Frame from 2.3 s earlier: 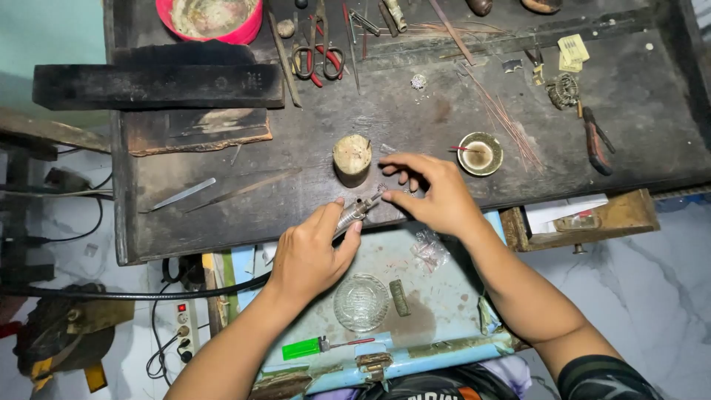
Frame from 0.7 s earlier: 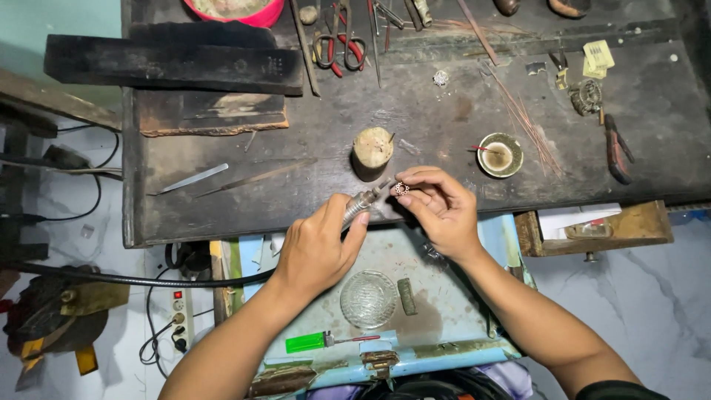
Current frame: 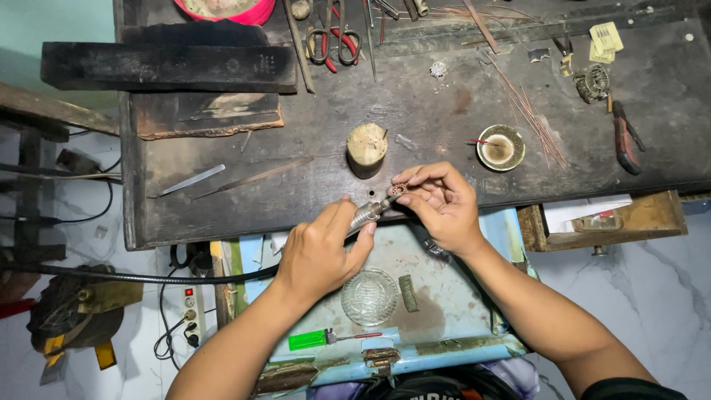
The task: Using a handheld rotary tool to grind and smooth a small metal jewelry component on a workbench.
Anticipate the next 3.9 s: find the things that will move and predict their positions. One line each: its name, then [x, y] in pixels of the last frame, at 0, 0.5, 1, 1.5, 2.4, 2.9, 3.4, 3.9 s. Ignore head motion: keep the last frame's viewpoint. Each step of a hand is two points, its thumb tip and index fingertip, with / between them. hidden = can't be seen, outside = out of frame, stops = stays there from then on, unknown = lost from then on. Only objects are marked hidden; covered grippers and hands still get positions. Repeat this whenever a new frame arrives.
right hand: [401, 195]/[413, 181] [400, 195]/[410, 188] [401, 195]/[409, 188] [400, 196]/[410, 190] [396, 198]/[407, 197] [397, 196]/[407, 194] stops

